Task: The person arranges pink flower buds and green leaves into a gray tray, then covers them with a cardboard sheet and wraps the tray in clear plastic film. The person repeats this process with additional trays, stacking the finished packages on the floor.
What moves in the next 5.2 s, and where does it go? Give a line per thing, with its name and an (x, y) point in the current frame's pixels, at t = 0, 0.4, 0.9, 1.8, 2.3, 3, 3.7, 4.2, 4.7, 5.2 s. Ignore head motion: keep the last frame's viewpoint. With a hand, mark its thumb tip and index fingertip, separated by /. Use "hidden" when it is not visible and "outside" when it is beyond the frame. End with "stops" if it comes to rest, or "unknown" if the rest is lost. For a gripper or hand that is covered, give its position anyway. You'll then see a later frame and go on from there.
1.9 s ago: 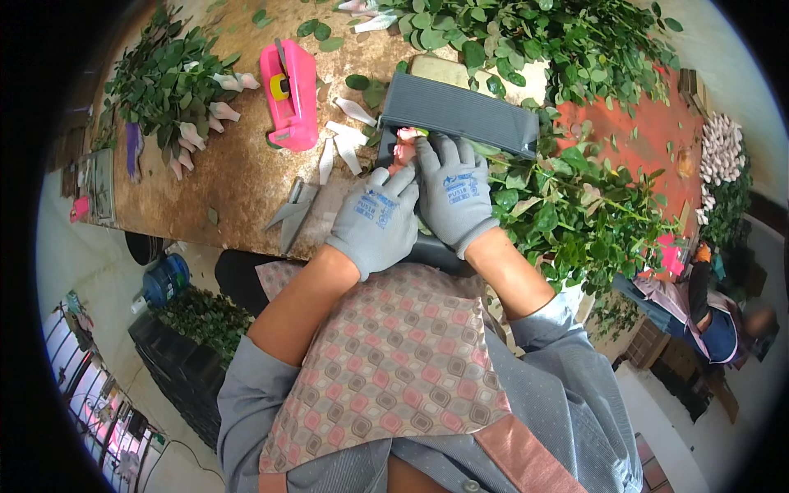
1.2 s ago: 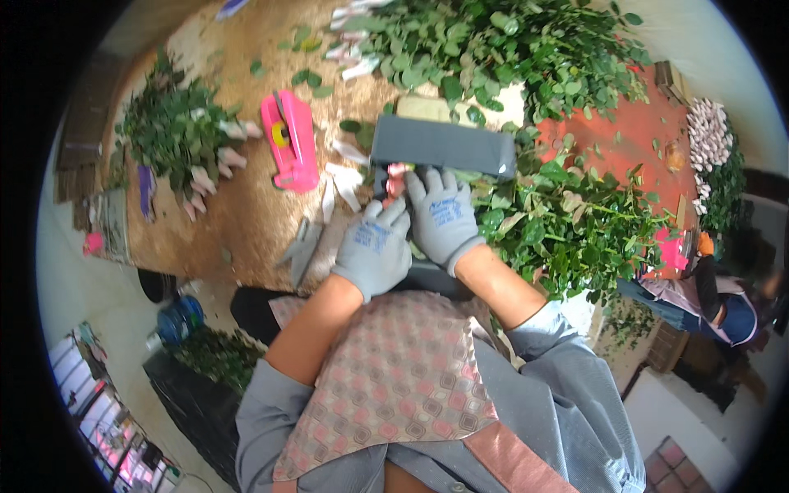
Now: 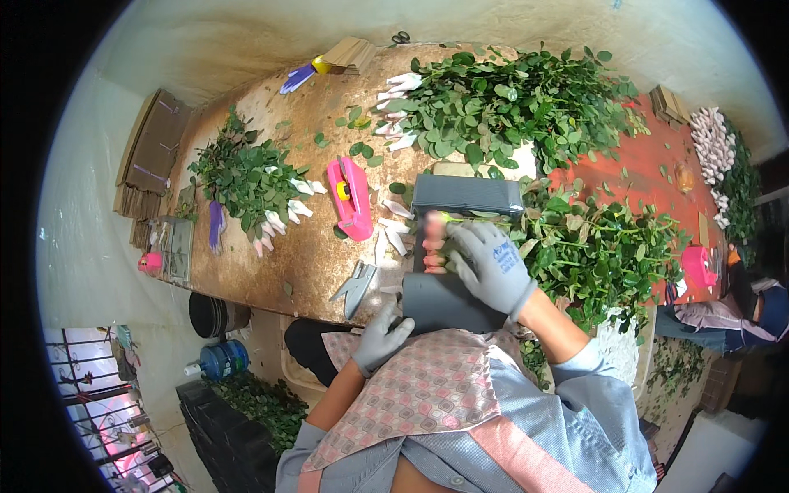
dark gray corrugated wrapping sheet: (446, 296) (448, 274) (456, 233) (461, 240) (462, 240) (462, 237) (450, 240) (461, 235) (457, 230) (453, 226)
bunch of white bud sleeves: (391, 230) (391, 230) (391, 230) (391, 230) (393, 229) (383, 235) (266, 380) (282, 362) (300, 348) hidden
left hand: (410, 321)/(402, 293) (408, 291)/(394, 250) (453, 272)/(452, 257) (387, 263)/(380, 264) (389, 252)/(379, 240) (376, 247)/(376, 228) (273, 385)/(261, 379) (290, 368)/(281, 365) (308, 349)/(292, 338) (376, 348)/(376, 338)
right hand: (456, 261)/(449, 228) (487, 247)/(483, 240) (473, 218)/(465, 187) (453, 246)/(444, 223) (450, 249)/(441, 225) (447, 251)/(439, 229) (438, 247)/(432, 231) (448, 242)/(442, 224) (444, 234)/(437, 213) (442, 232)/(437, 213)

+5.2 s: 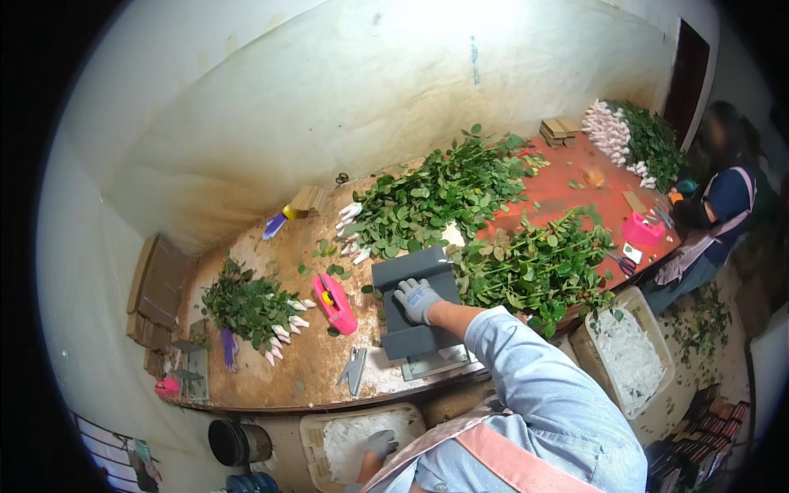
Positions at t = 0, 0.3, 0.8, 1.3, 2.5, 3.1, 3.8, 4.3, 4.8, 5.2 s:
left hand: (394, 433)/(392, 427) (387, 396)/(383, 393) (423, 338)/(417, 328) (427, 335)/(427, 332) (367, 381)/(341, 363) (363, 382)/(349, 370) (368, 369)/(357, 354) (324, 359)/(318, 358) (310, 351)/(306, 351) (303, 346)/(300, 344)
right hand: (408, 306)/(400, 295) (410, 304)/(404, 295) (416, 306)/(405, 292) (429, 306)/(415, 291) (412, 316)/(398, 299) (413, 313)/(404, 300) (420, 310)/(408, 297) (430, 304)/(414, 291) stops

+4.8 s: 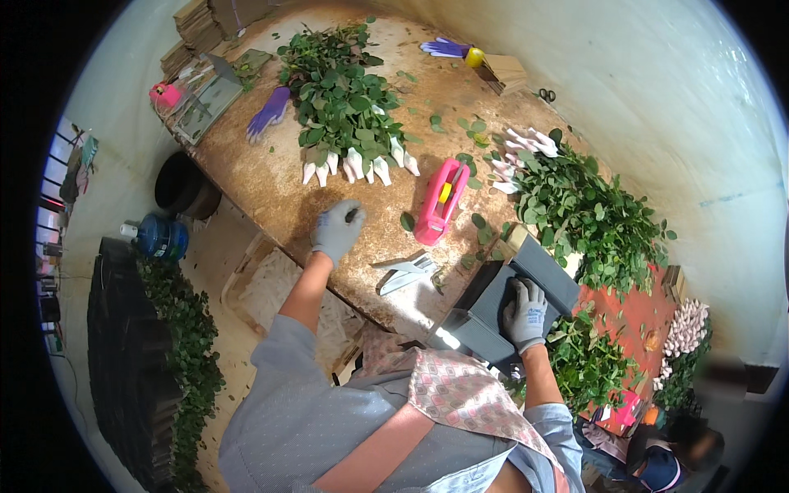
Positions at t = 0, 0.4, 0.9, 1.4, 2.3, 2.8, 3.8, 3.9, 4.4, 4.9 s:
dark gray corrugated wrapping sheet: (509, 304) (512, 301) (510, 310) (517, 310) (518, 323) (518, 326) (511, 318) (512, 313) (513, 309) (510, 304)
stack of small cardboard sheets: (503, 73) (503, 73) (503, 73) (503, 73) (507, 79) (512, 88) (500, 91) (485, 101) (488, 85) (353, 231)
left hand: (361, 212)/(356, 204) (362, 204)/(358, 195) (427, 91)/(422, 78) (501, 70)/(489, 48) (512, 77)/(497, 63) (519, 89)/(508, 86) (487, 104)/(500, 67) (472, 114)/(491, 79) (478, 105)/(475, 65) (353, 238)/(356, 221)
right hand: (514, 305)/(515, 282) (511, 306)/(514, 282) (509, 310)/(512, 285) (501, 323)/(505, 300) (490, 330)/(498, 308) (489, 331)/(496, 310) (488, 332)/(496, 311) (490, 329)/(498, 308) (495, 322)/(504, 297) (507, 310)/(512, 285)

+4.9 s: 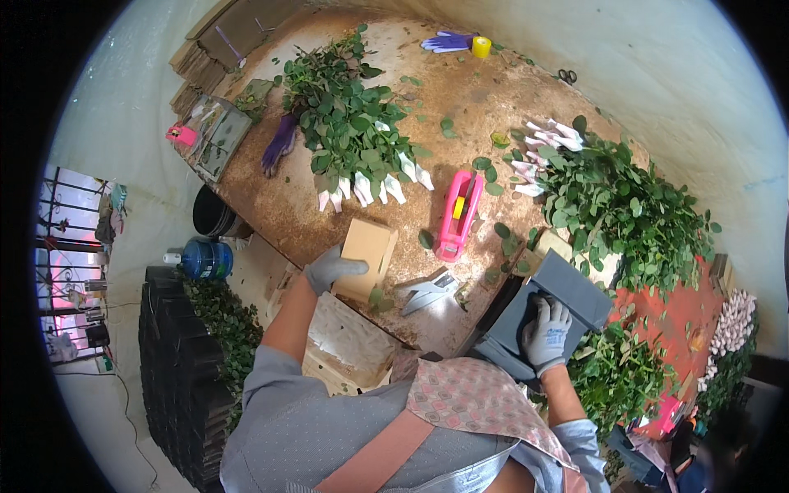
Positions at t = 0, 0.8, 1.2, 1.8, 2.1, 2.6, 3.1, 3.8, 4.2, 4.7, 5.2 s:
dark gray corrugated wrapping sheet: (536, 318) (542, 311) (538, 310) (536, 308) (543, 308) (527, 312) (541, 298) (538, 315) (525, 322) stops
stack of small cardboard sheets: (366, 259) (376, 241) (373, 249) stops
single small cardboard sheet: hidden hidden hidden (435, 266) (522, 318) (527, 322) (524, 315) (541, 322) stops
leafy pink rose stem: hidden hidden hidden hidden hidden hidden hidden hidden hidden (625, 209) (609, 221)
left hand: (366, 266)/(372, 245) (385, 264)/(350, 221) (375, 265)/(344, 223) (431, 277)/(435, 254) (513, 317)/(520, 311) (505, 318)/(511, 305) (497, 350)/(508, 339) (493, 356)/(502, 345) (477, 360)/(490, 346) stops
right hand: (533, 324)/(538, 298) (535, 321)/(538, 296) (532, 319)/(536, 295) (530, 317)/(536, 293) (527, 322)/(535, 297) (539, 310)/(538, 321) (537, 305)/(546, 310) (635, 184)/(637, 171) (610, 201)/(611, 197) (619, 214)/(618, 214) (599, 232)/(598, 223)

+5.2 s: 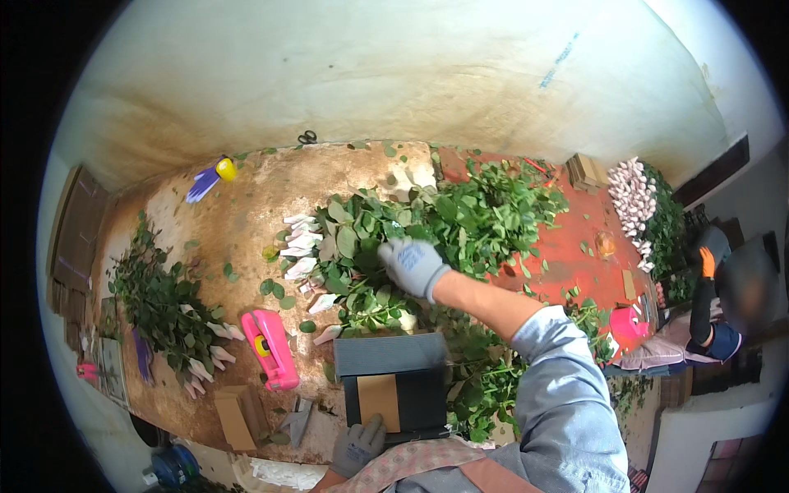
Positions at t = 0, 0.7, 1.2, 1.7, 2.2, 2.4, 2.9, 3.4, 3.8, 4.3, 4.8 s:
dark gray corrugated wrapping sheet: (401, 382) (400, 376) (400, 374) (390, 361) (394, 374) stops
leafy pink rose stem: (401, 250) (431, 198) (446, 279) (472, 370) (472, 387) (474, 391) (481, 387) (484, 393) (482, 414) (483, 407) (485, 404)
leafy pink rose stem: (413, 320) (413, 320) (413, 320) (413, 320) (413, 320) (413, 320) (413, 320) (413, 320) (413, 320) (437, 310) (433, 299)
white mesh bud sleeve: (303, 243) (283, 237) (262, 376) (365, 382) (363, 415) (370, 423) (378, 424) (299, 410) stops
left hand: (377, 444)/(381, 429) (377, 433)/(379, 423) (377, 435)/(379, 421) (376, 437)/(381, 427) (378, 443)/(377, 438) (362, 434)/(362, 424) (347, 429)/(347, 425) (376, 451)/(375, 435) (378, 443)/(381, 428) stops
right hand: (396, 270)/(392, 261) (436, 190)/(431, 177) (495, 297)/(488, 283) (502, 389)/(499, 380) (389, 414)/(380, 406) (393, 421)/(385, 415) (399, 418)/(390, 411) (391, 423)/(386, 417) (401, 287)/(392, 267) (428, 295)/(428, 288) (437, 318)/(429, 308)

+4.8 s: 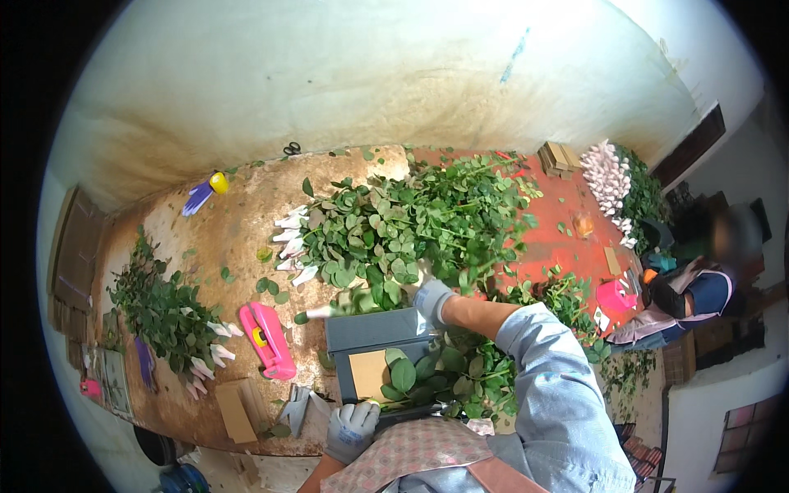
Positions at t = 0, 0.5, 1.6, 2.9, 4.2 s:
leafy pink rose stem: (417, 285) (400, 294) stops
leafy pink rose stem: hidden (394, 200) (440, 146) (460, 360) (472, 380)
white mesh bud sleeve: hidden hidden (253, 175) (365, 391) (306, 409)
left hand: (373, 421)/(375, 408) (368, 428)/(373, 413) (374, 418)/(375, 407) (355, 403)/(353, 388) (369, 424)/(374, 404)
right hand: (422, 303)/(415, 295) (373, 199)/(369, 188) (458, 181)/(462, 150) (391, 389)/(383, 380) (367, 357)/(358, 348)

